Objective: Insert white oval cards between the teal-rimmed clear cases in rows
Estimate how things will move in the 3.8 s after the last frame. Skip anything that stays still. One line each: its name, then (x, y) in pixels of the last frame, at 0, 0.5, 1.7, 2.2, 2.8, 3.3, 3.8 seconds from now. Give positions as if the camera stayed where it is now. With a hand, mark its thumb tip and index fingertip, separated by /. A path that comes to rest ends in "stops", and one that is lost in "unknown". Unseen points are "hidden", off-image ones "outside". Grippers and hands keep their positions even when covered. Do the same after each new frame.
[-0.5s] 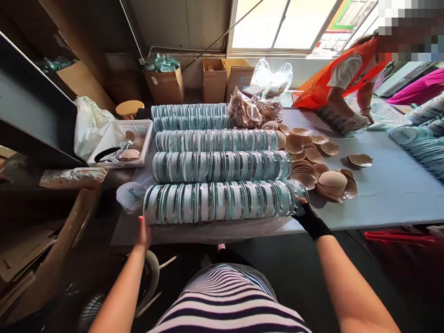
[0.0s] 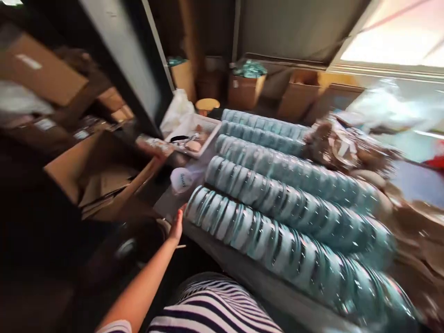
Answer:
row of teal-rimmed clear cases: (281, 250) (281, 250) (298, 245) (297, 244) (288, 239) (286, 241) (279, 235)

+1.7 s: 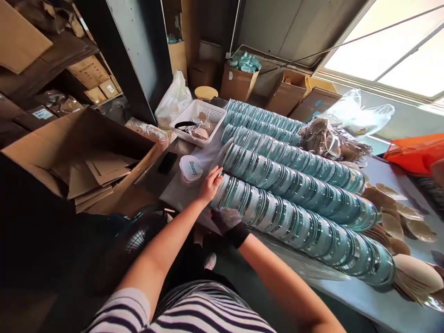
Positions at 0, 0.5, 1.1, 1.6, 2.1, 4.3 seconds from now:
row of teal-rimmed clear cases: (295, 227) (292, 226) (284, 223) (283, 224) (275, 219) (253, 211)
left hand: (222, 177)/(224, 169) (230, 197)/(235, 187) (241, 209)/(246, 192) (244, 210)/(250, 195) (254, 219)/(261, 202) (292, 236)/(298, 216)
right hand: (214, 210)/(216, 211) (237, 185)/(238, 181) (255, 199)/(253, 199) (251, 202)/(250, 201) (273, 201)/(272, 200) unknown

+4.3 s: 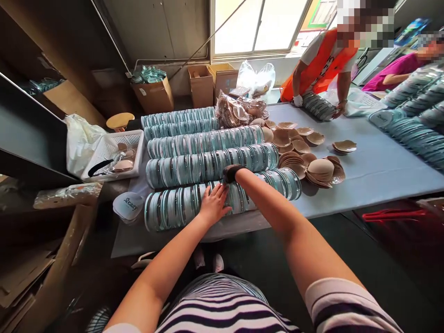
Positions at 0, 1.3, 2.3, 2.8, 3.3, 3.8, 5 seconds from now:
row of teal-rimmed clear cases: (223, 198) (212, 205) (199, 204) (204, 202) (202, 202) (199, 206) (229, 197)
left hand: (231, 206)/(229, 187) (242, 203)/(246, 185) (258, 200)/(254, 183) (257, 202)/(254, 183) (272, 198)/(270, 181) (272, 201)/(271, 182) (290, 201)/(291, 183)

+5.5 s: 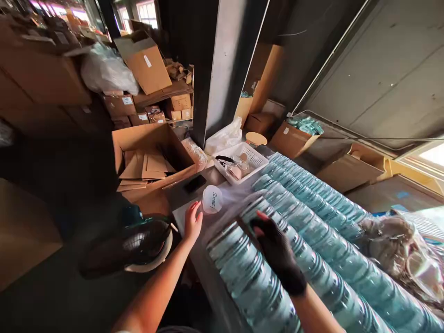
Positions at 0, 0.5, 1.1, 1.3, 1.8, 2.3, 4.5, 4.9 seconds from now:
stack of white oval cards: (212, 199) (219, 203) (211, 189) (210, 193) (214, 192) outside outside outside
left hand: (201, 211)/(202, 202) (211, 213)/(210, 202) (202, 195)/(202, 186) (203, 195)/(203, 190) (207, 187)/(210, 184) outside/(270, 322) outside outside

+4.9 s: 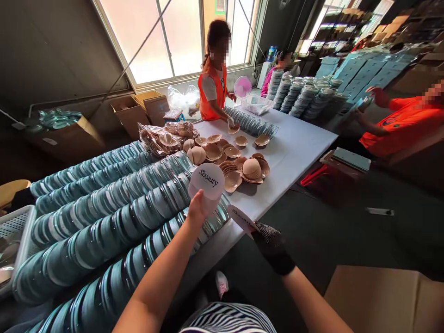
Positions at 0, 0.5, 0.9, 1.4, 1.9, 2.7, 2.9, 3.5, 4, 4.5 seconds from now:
stack of white oval cards: (207, 186) (204, 185) (207, 188) (206, 187) (188, 191) (190, 190) (192, 192) (193, 193) (189, 210) (186, 210)
white oval card: (242, 219) (226, 205) hidden hidden hidden hidden hidden hidden hidden hidden
white oval card: hidden hidden hidden (222, 184) (238, 216) (218, 221) hidden hidden hidden hidden
white oval card: hidden hidden hidden hidden hidden hidden hidden hidden (208, 201) (224, 202)
left hand: (199, 191)/(203, 186) (201, 190)/(202, 184) (203, 191)/(204, 185) (205, 192)/(200, 186) (186, 196)/(185, 192) (188, 194)/(184, 189) (188, 195)/(184, 189) (192, 198)/(188, 193) (189, 215)/(185, 209) (184, 213)/(180, 208)
right hand: (252, 228)/(248, 228) (232, 210)/(232, 211) (224, 217)/(222, 214) (229, 181)/(228, 173) (246, 219)/(245, 219) (226, 220)/(227, 221) (220, 220)/(220, 222) (220, 190)/(220, 186) (211, 209)/(217, 194) (231, 219)/(232, 214)

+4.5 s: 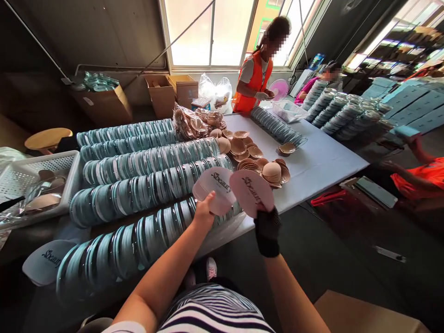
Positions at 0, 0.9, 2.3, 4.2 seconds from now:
stack of white oval cards: (214, 190) (206, 184) (207, 183) (188, 190)
white oval card: (251, 192) (226, 212) hidden hidden
left hand: (213, 191)/(209, 187) (203, 185)/(200, 181) (205, 186)/(197, 180) (186, 194)/(178, 187)
right hand: (257, 207)/(255, 205) (234, 216)/(233, 218) (219, 209)/(217, 217) (203, 220)/(202, 213)

